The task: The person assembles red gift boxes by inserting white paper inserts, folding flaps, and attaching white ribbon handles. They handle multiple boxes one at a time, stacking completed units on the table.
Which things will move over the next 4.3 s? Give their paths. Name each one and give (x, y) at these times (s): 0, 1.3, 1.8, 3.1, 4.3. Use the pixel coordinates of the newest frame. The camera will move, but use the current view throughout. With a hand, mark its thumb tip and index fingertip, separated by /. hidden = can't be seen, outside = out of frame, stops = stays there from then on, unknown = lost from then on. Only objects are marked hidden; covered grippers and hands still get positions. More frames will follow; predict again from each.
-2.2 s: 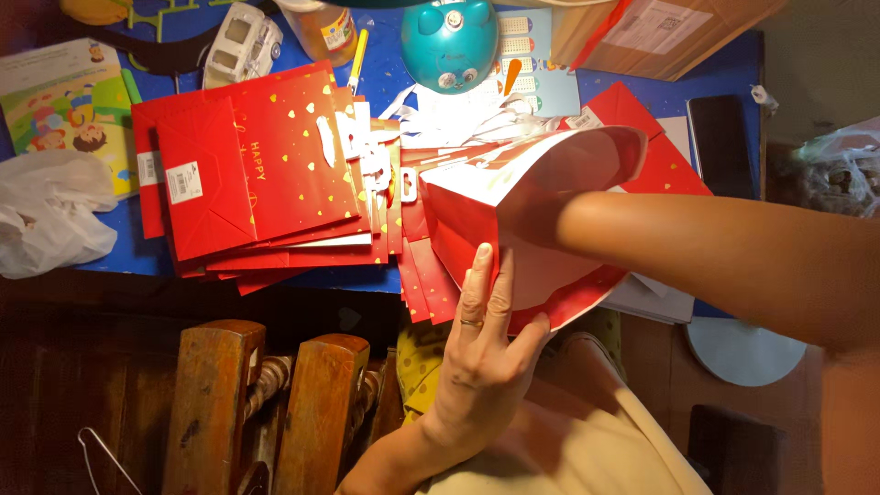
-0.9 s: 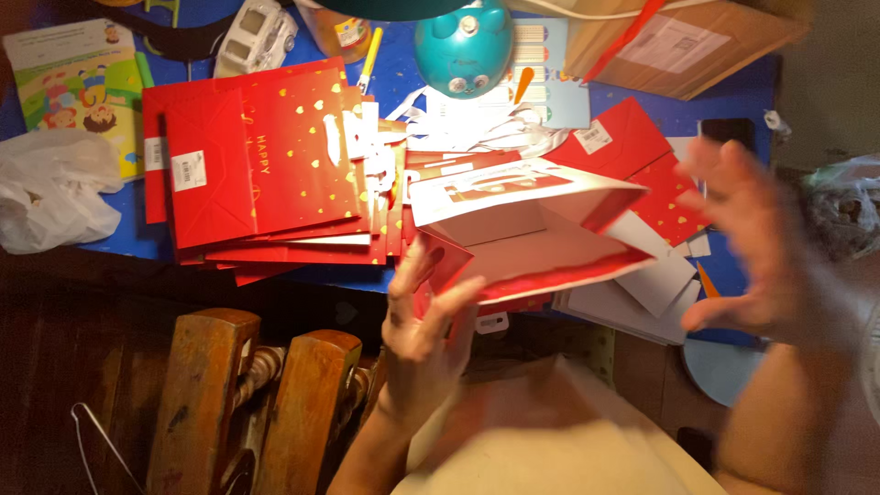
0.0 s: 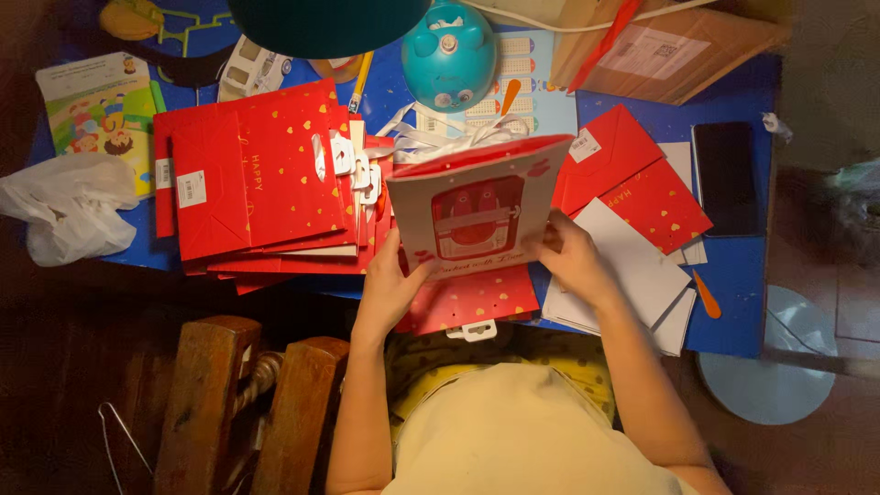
white and red printed gift bag: (477, 209) (462, 247) (458, 245) (512, 246) (512, 246)
white card insert: (633, 261) (633, 261) (633, 261) (626, 264) (745, 277)
left hand: (434, 263)/(419, 226) (471, 269)/(461, 236) (479, 280)/(470, 241) (464, 246)/(447, 203) (617, 268)/(600, 231)
right hand: (518, 237)/(518, 210) (533, 255)/(512, 234) (487, 278)/(476, 258) (545, 257)/(559, 225) (749, 282)/(787, 262)

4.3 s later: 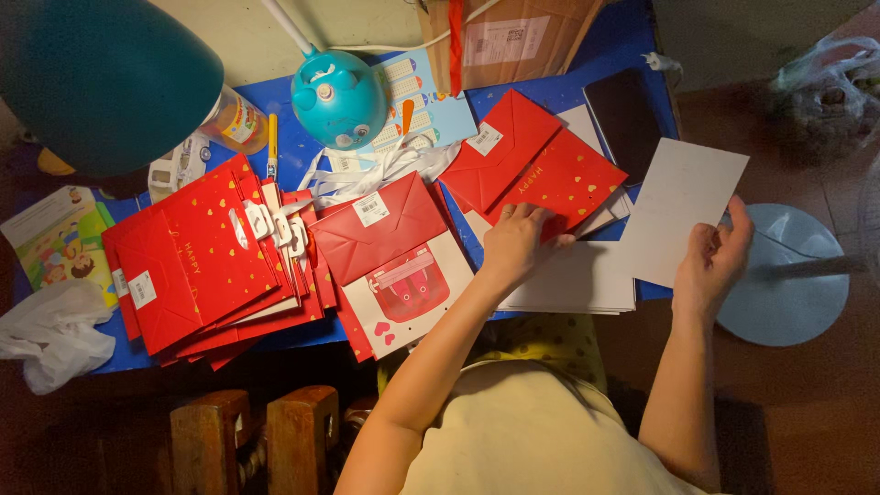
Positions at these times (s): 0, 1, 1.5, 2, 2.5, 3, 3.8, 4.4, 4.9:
red Valentine gift bag with gold hearts: (533, 168) (502, 178) (456, 202) (475, 224) (391, 240) (403, 252) (373, 266) (382, 263) (380, 260)
white card insert: (683, 213) (598, 226) (598, 226) (598, 226) (598, 226) (595, 216) (606, 186) (590, 185) (590, 185)
white card insert: (575, 278) (575, 278) (575, 278) (575, 278) (575, 278) (575, 278) (575, 278) (575, 278) (545, 291)
left hand: (577, 238)/(551, 208) (455, 199)/(453, 193) (448, 231)/(447, 229) (483, 333)/(494, 317) (352, 265)/(349, 265) (306, 264)/(290, 264) (291, 289)/(274, 291) (311, 282)/(298, 282) (311, 278)/(300, 279)
right hand: (703, 214)/(732, 184) (631, 211)/(672, 180) (488, 279)/(490, 254) (465, 248)/(463, 228) (498, 329)/(489, 322) (563, 273)/(633, 212) (642, 203)/(661, 174) (575, 297)/(591, 234) (569, 313)/(591, 252)

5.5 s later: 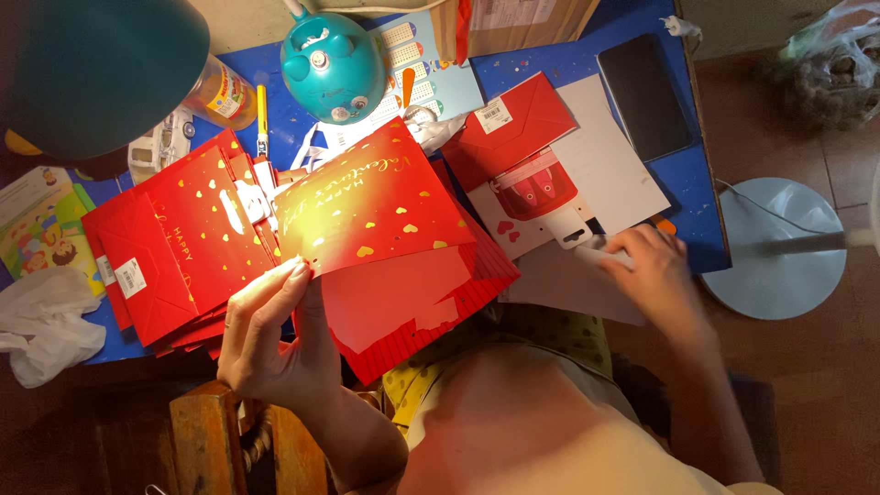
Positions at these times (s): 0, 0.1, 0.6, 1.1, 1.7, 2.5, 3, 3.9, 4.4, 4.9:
red Valentine gift bag with gold hearts: (389, 247) (390, 248) (394, 218) (421, 179) (463, 179) (471, 180) (482, 193) (421, 239) (428, 230) (435, 240)
white card insert: (577, 282) (590, 281) (571, 235) hidden hidden hidden hidden hidden hidden hidden
left hand: (310, 265)/(299, 267) (310, 265)/(297, 267) (364, 215)/(357, 211) (403, 205)/(404, 199) (430, 204)/(430, 200) (415, 188)/(407, 184) (427, 202)/(422, 193) (321, 214)/(305, 198) (319, 269)/(305, 195) (389, 380)/(358, 247)
right hand: (598, 264)/(612, 248) (619, 260)/(629, 251) (564, 220)/(571, 201) (489, 210)/(502, 204) (438, 165)/(440, 154) (435, 171)/(424, 155) (443, 187)/(422, 169) (517, 306)/(509, 174) (483, 248)/(476, 128) (501, 263)/(489, 215)

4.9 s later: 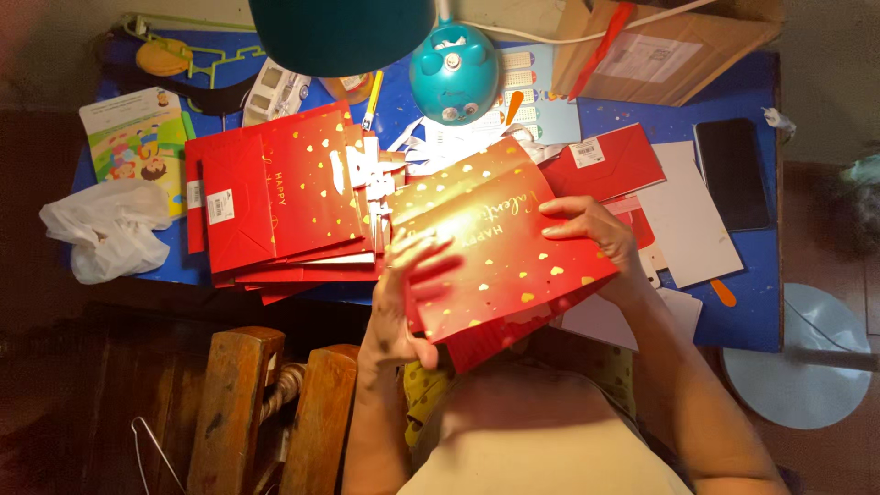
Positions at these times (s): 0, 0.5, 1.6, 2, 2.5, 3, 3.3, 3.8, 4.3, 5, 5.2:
red Valentine gift bag with gold hearts: (498, 250) (521, 268) (497, 247) (496, 245) (497, 246) (534, 243) (546, 216) (472, 280) stops
white and red printed gift bag: (612, 186) (612, 186) (612, 186) (612, 186) (612, 186) (612, 186) (612, 186) (612, 186) (612, 186) (620, 200) (661, 205)
left hand: (433, 367)/(428, 237) (533, 302)/(513, 244) (505, 282)/(498, 255) (504, 283)/(497, 256) (508, 287)/(506, 261) (538, 310)/(544, 301) (547, 321)/(560, 309) (552, 304)/(563, 281) (586, 288)/(587, 258) (594, 242)/(597, 235) (579, 202)/(582, 194)
right hand: (555, 289)/(554, 241) (584, 269)/(566, 233) (517, 250)/(514, 202) (515, 253)/(514, 204) (523, 246)/(531, 202) (601, 246)/(603, 226) (610, 217)/(615, 195) (572, 244)/(562, 227) (632, 267)/(629, 247) (681, 266)/(684, 225) (715, 245)/(730, 220)

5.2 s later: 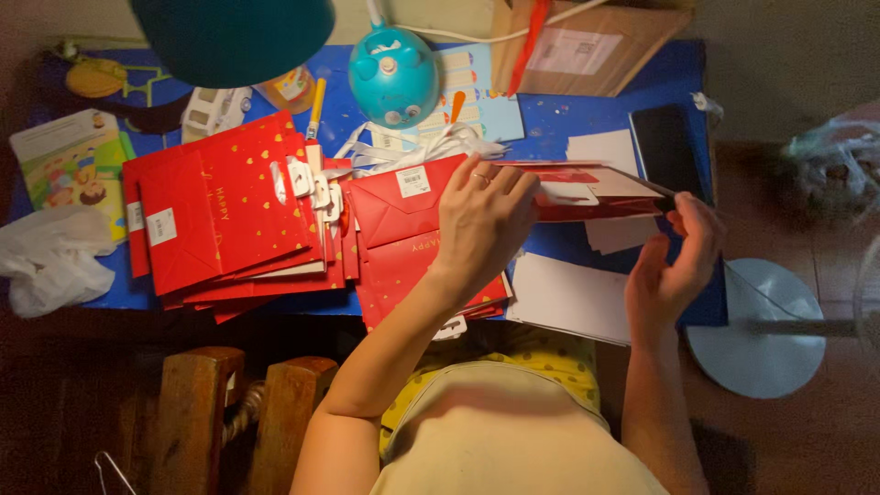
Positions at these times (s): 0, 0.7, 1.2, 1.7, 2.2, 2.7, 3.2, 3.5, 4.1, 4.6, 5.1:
white and red printed gift bag: (584, 193) (469, 166) (460, 176) (452, 152) (426, 165) (447, 205) stops
white card insert: (575, 298) (575, 298) (575, 298) (575, 298) (575, 298) (575, 298) (575, 298) (593, 295) (600, 290) (602, 287) (600, 282)
left hand: (527, 195)/(528, 188) (421, 177)/(415, 173) (419, 151)/(417, 151) (374, 131)/(384, 120) (389, 187)/(390, 146) (509, 333)/(512, 322) (530, 317)/(545, 284) (527, 320)/(545, 285) (544, 305)/(548, 270) (546, 288)/(547, 265) (540, 290)/(537, 268)
right hand: (658, 227)/(669, 202) (441, 205)/(440, 200) (374, 164)/(380, 161) (451, 198)/(426, 195) (544, 282)/(549, 257) (549, 334)/(562, 260) (559, 328)/(565, 260) (555, 330)/(562, 268) (554, 324)/(564, 261) (548, 319)/(560, 279) (556, 302)/(562, 288)

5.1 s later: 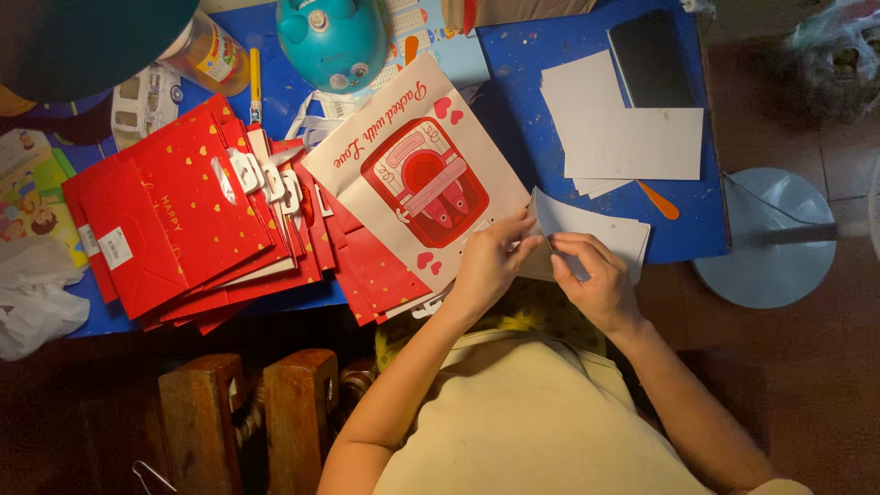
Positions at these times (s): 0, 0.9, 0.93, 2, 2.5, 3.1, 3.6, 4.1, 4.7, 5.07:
white and red printed gift bag: (417, 175) (435, 168) (436, 167) (389, 113) (444, 97) (428, 131) (429, 158) (357, 170) (407, 169) (410, 185)
white card insert: (591, 237) (565, 209) (556, 208) (408, 132) hidden hidden hidden hidden hidden hidden
left hand: (536, 243)/(529, 221) (471, 254)/(480, 206) (471, 251)/(479, 205) (333, 72)/(333, 54) (377, 73)/(368, 49) (335, 91)/(334, 78) (357, 126)/(357, 115) (283, 110)/(282, 93) (368, 207)/(297, 137) (382, 201)/(329, 150)
right hand: (553, 254)/(557, 239) (617, 189)/(619, 175) (609, 185)/(610, 172) (496, 83)/(488, 65) (403, 84)/(417, 89) (359, 130)/(337, 106) (359, 155)/(350, 141) (393, 207)/(375, 165) (446, 187)/(442, 150) (435, 189)/(428, 143)

